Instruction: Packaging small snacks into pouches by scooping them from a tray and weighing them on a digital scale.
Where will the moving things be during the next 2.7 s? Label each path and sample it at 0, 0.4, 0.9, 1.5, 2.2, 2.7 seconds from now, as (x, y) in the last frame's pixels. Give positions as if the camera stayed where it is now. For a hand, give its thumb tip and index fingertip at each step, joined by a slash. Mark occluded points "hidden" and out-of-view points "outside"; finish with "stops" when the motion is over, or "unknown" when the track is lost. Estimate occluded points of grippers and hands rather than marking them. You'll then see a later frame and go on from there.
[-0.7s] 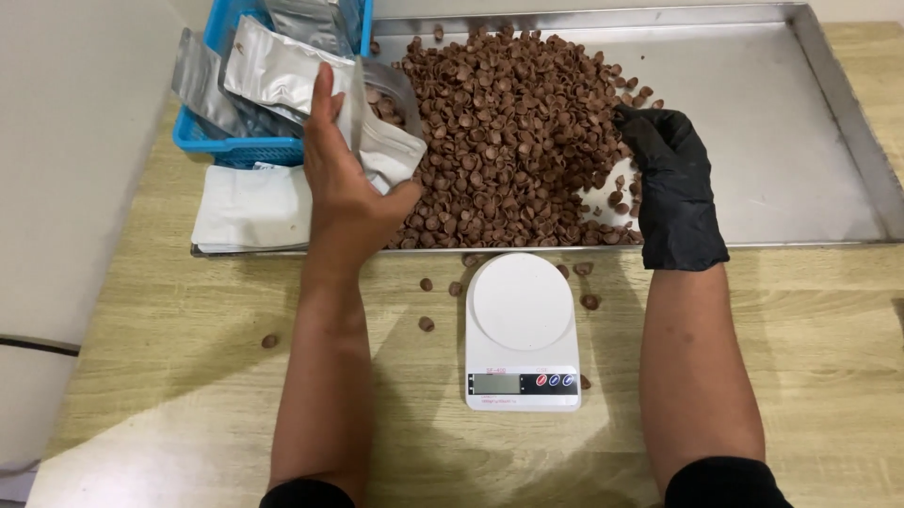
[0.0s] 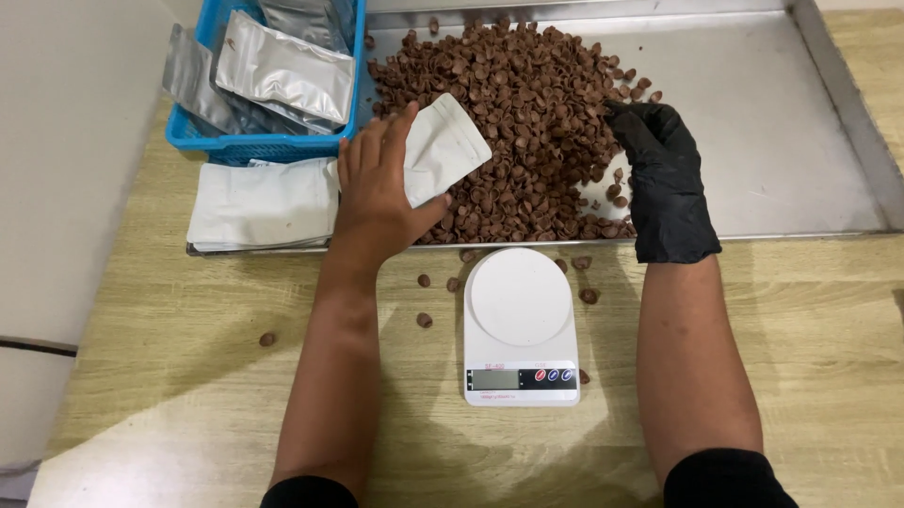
left hand: (442, 200)/(414, 107) (516, 368)/(569, 221) (540, 379)/(597, 264) (534, 379)/(599, 265) (564, 329)/(594, 209) (452, 197)/(391, 116)
right hand: (614, 105)/(620, 108) (623, 117)/(623, 110) stops

